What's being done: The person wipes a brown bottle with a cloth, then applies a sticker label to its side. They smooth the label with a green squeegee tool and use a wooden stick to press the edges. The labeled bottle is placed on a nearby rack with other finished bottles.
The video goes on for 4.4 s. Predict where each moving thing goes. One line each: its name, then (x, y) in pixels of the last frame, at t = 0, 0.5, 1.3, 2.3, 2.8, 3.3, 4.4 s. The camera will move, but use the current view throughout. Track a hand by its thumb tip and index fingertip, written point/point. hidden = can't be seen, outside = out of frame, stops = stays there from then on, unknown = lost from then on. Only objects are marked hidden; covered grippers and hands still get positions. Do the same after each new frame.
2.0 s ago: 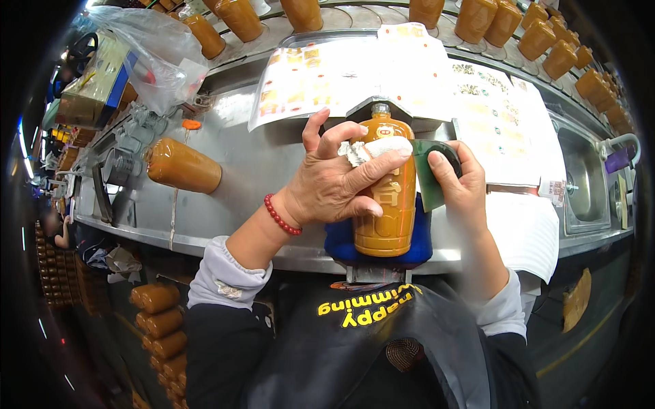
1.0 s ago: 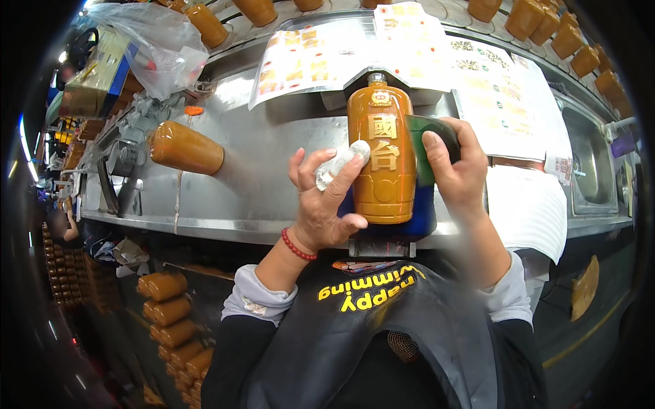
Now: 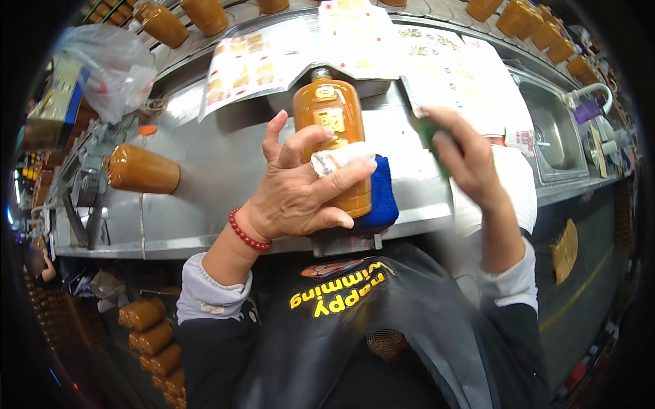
gold sticker label with green seal: hidden hidden hidden hidden (437, 132) (360, 189) (350, 183)
left hand: (359, 229)/(367, 170) (345, 243)/(352, 201) (339, 239)/(341, 193) (345, 185)/(352, 155) (415, 110)/(439, 132) (348, 194)/(337, 194) (317, 183)/(310, 194)
right hand: (438, 138)/(424, 115) (493, 95)/(492, 94) (498, 113)/(500, 112) (511, 122)/(511, 115) (469, 104)/(467, 77) (398, 172)/(407, 166) (404, 170)/(412, 180)

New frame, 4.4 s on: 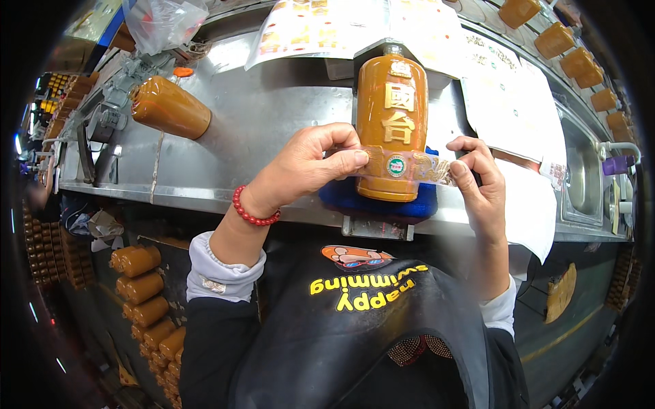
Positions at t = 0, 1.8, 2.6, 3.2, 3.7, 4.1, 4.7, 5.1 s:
green squeegee: hidden hidden (428, 187) (435, 184) (428, 177) (438, 166) (415, 169) (433, 174)
gold sticker label with green seal: (397, 166) (393, 165) (395, 164) (392, 162) (389, 162) (385, 161) (366, 159) (378, 159)
left hand: (366, 157)/(354, 167) (379, 177)/(350, 115) (381, 201)/(366, 146) (374, 199)/(347, 150) (389, 201)/(353, 131) (396, 200)/(360, 124) (387, 202)/(348, 127) (382, 200)/(351, 132)
right hand: (450, 166)/(454, 178) (411, 208)/(407, 182) (437, 172)/(436, 156) (441, 171)/(439, 158) (418, 190)/(397, 166) (439, 182)/(429, 152) (424, 156)/(423, 136) (442, 161)/(439, 151)

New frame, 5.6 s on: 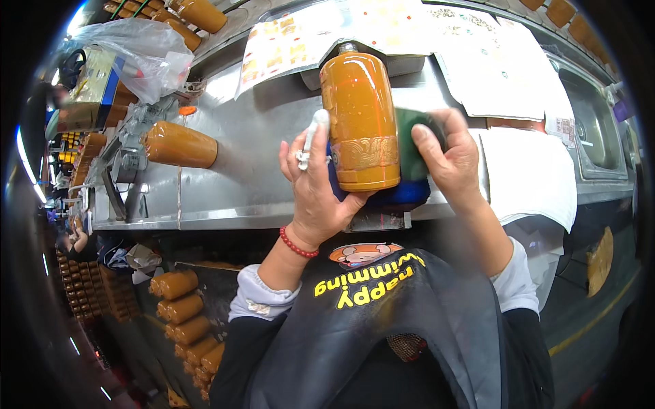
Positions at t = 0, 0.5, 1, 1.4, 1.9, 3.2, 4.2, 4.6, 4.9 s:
green squeegee: (414, 141) (370, 207) (372, 206) (385, 162) (416, 157) (376, 158) hidden hidden hidden
gold sticker label with green seal: (358, 154) (356, 155) (368, 154) (368, 154) (375, 161) hidden (383, 149) stops
left hand: (378, 190)/(321, 128) (372, 190)/(326, 129) (376, 189)/(326, 125) (377, 184)/(333, 123) (376, 199)/(378, 155) (375, 186)/(332, 130) (473, 222)/(477, 208) (491, 216)/(489, 207) (496, 212)/(492, 210)
right hand: (414, 134)/(418, 123) (392, 211)/(379, 201) (394, 212)/(370, 199) (404, 170)/(384, 151) (416, 137)/(414, 142) (373, 134)/(378, 121) (495, 213)/(503, 200) (506, 211)/(507, 202) (507, 212)/(508, 202)

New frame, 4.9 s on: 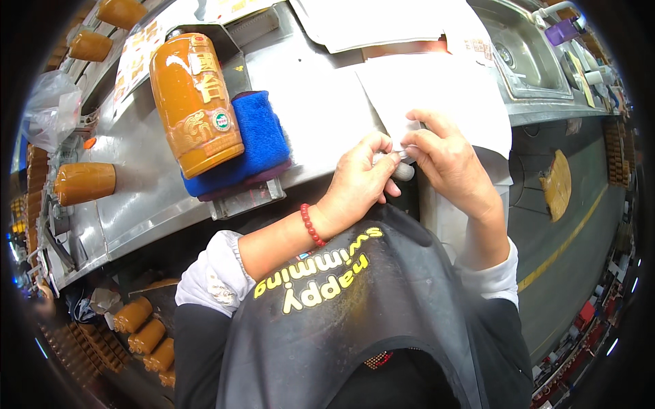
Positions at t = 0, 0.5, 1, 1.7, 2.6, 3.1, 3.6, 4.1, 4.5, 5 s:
curved white cover sheet: (437, 97) (437, 93) (466, 97) (461, 91) (523, 107) (533, 178) hidden hidden hidden hidden
left hand: (399, 155)/(396, 153) (398, 156)/(399, 155) (412, 157)/(400, 137) (413, 140)/(410, 126) (419, 154)/(414, 157) (405, 153)/(410, 145) (387, 156)/(400, 143) (376, 150)/(381, 143) (362, 146)/(358, 127) (383, 139)/(370, 138)
right hand: (413, 151)/(411, 140) (418, 142)/(418, 137) (454, 125)/(453, 128) (423, 101)/(392, 88) (555, 123)/(556, 112) (564, 213)/(567, 209) (447, 143)/(443, 129) (519, 166)/(517, 167) (513, 180)/(515, 182) (520, 139)/(518, 127)

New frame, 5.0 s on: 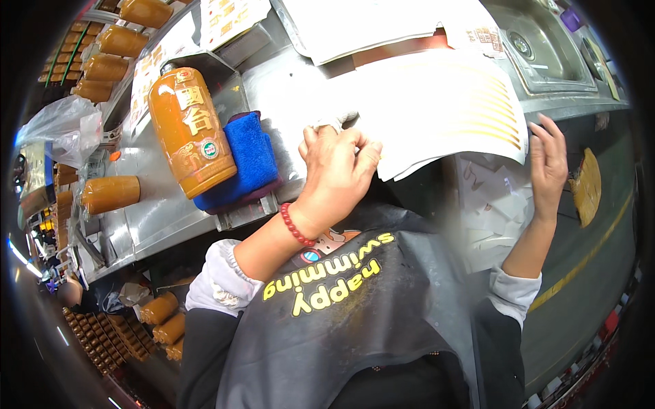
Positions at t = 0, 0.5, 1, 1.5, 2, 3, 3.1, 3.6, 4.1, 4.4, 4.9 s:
small white paper scrap: hidden hidden hidden hidden hidden (378, 79) (381, 78) (373, 22) hidden hidden hidden
large white cover sheet: (356, 26) (356, 26) (356, 26) (356, 26) (356, 26) (356, 26) (356, 26) (356, 26) (324, 1) outside outside
left hand: (376, 151)/(365, 150) (373, 156)/(364, 151) (376, 169)/(358, 149) (393, 172)/(368, 146) (390, 173)/(368, 147) (389, 142)/(379, 98) (382, 144)/(379, 99) (375, 148)/(359, 102) (370, 153)/(358, 104) (314, 117)/(304, 66) (231, 158)/(220, 128)
right hand: (537, 138)/(533, 124) (435, 154)/(420, 139) (425, 66)/(408, 46) (416, 59)/(405, 47) (415, 43)/(402, 35) (412, 61)/(394, 53) (402, 67)/(386, 52) (371, 36)/(373, 28) (368, 13)/(371, 10) outside outside

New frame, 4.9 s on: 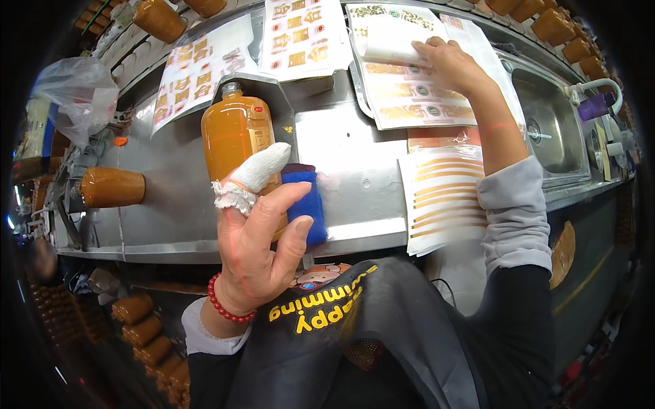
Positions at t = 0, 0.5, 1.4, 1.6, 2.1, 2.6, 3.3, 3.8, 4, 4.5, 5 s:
green squeegee: hidden hidden hidden hidden hidden hidden (467, 59) (476, 88) (473, 81) (464, 68) (446, 69)
large white cover sheet: (395, 39) (394, 23) (413, 29) (416, 29) (417, 27) (416, 24) (416, 15) (419, 21) (420, 26) (431, 28) (445, 31)
left hand: (305, 217)/(302, 186) (327, 63)/(344, 62) (357, 16)/(364, 17) (357, 18)/(363, 18) (356, 19)/(361, 15) (354, 19)/(363, 14) (351, 16)/(360, 9) (350, 13)/(358, 8) (355, 18)/(361, 14) (369, 26)/(377, 19) (405, 34)/(418, 19)
right hand: (433, 70)/(417, 45) (437, 25)/(430, 20) (439, 81)/(422, 67) (449, 72)/(442, 60) (446, 71)/(435, 62) (449, 76)/(437, 62) (471, 29)/(452, 34) (457, 58)/(449, 54) (462, 45)/(452, 52) (476, 37)/(459, 37) (454, 25)/(432, 28)

